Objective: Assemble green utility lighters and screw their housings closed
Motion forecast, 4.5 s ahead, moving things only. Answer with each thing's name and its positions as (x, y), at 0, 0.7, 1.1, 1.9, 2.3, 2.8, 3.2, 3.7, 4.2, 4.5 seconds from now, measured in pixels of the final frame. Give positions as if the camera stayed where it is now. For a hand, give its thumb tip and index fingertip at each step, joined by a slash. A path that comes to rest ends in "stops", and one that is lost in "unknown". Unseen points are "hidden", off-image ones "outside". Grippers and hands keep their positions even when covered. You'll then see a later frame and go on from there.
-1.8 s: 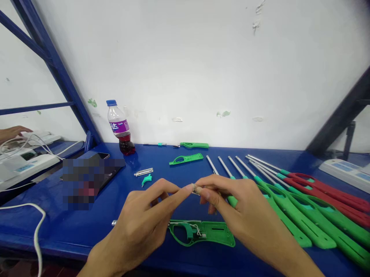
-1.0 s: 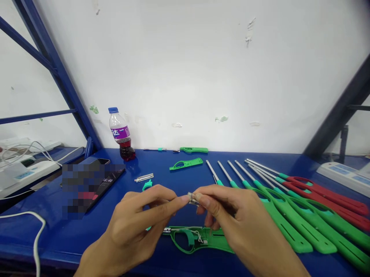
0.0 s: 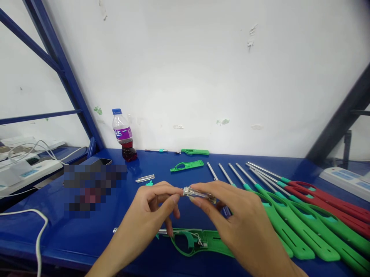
clear plastic gas tank: (202, 196) (198, 201) (199, 203) (210, 193) (208, 193) (205, 196) (203, 197) (198, 203) (188, 212) (190, 214)
left hand: (186, 195)/(191, 203) (190, 197)/(194, 206) (186, 196)/(195, 205) (180, 190)/(192, 188) (184, 191)/(187, 191) (179, 188)/(188, 191) (178, 194)/(187, 181) (169, 193)/(173, 195) (154, 197)/(160, 222) (153, 209)/(158, 239)
right hand: (196, 196)/(189, 191) (195, 200)/(184, 203) (197, 202)/(180, 201) (204, 195)/(197, 192) (201, 197)/(195, 190) (199, 199)/(191, 192) (198, 199)/(188, 191) (190, 207)/(185, 201) (178, 219)/(176, 212) (179, 221)/(179, 221)

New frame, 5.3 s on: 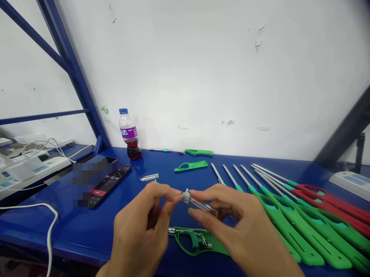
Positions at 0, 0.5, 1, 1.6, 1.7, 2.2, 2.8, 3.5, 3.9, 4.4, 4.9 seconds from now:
clear plastic gas tank: (200, 205) (207, 194) (235, 190) (224, 234) (224, 235) (225, 235) (223, 237) (223, 237) stops
left hand: (169, 194)/(174, 202) (176, 195)/(186, 187) (186, 198)/(193, 205) (199, 228)/(203, 238) (200, 231)/(204, 238) (194, 223)/(199, 236) (191, 226)/(199, 238) (192, 225)/(199, 235) (192, 228)/(200, 238) (195, 231)/(201, 239) (195, 235)/(202, 242)
right hand: (190, 206)/(184, 200) (198, 194)/(193, 187) (227, 194)/(225, 183) (223, 237)/(215, 224) (224, 240)/(215, 226) (223, 240)/(217, 226) (224, 242)/(214, 229) (224, 241)/(212, 227) (223, 240)/(211, 226) (224, 243)/(212, 228) (226, 244)/(212, 230)

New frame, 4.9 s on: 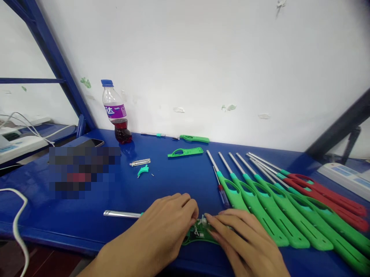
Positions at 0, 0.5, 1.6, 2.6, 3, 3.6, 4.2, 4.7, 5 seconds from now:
left hand: (187, 222)/(194, 230) (186, 221)/(194, 230) (186, 222)/(195, 232) (185, 218)/(195, 230) (186, 220)/(199, 231) (185, 241)/(194, 227) (186, 243)/(194, 232) (185, 238)/(194, 233) (184, 239)/(196, 233)

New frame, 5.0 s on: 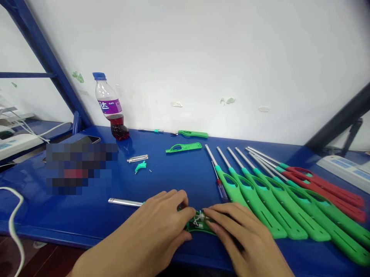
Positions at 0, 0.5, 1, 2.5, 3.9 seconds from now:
left hand: (183, 233)/(194, 227) (185, 232)/(196, 225) (185, 232)/(194, 227) (177, 227)/(197, 232) (182, 151)/(188, 139)
right hand: (215, 220)/(203, 212) (214, 215)/(201, 210) (217, 218)/(201, 211) (215, 219)/(200, 212) (240, 220)/(231, 209)

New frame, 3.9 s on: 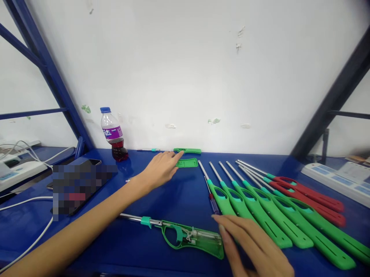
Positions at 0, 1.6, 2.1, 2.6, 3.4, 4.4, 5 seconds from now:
green lighter body with metal nozzle: (179, 234) (176, 236) (176, 237) (176, 237) (176, 238) (180, 235) (187, 226)
green lighter housing cover: (184, 163) (186, 234) (187, 235) (187, 235) (187, 235) (190, 234) (197, 226)
left hand: (177, 169)/(182, 157) (159, 227)/(171, 228) (159, 230)/(168, 231) (159, 228)/(167, 230) (158, 228)/(166, 232) (158, 227)/(171, 235) (172, 221)/(183, 217)

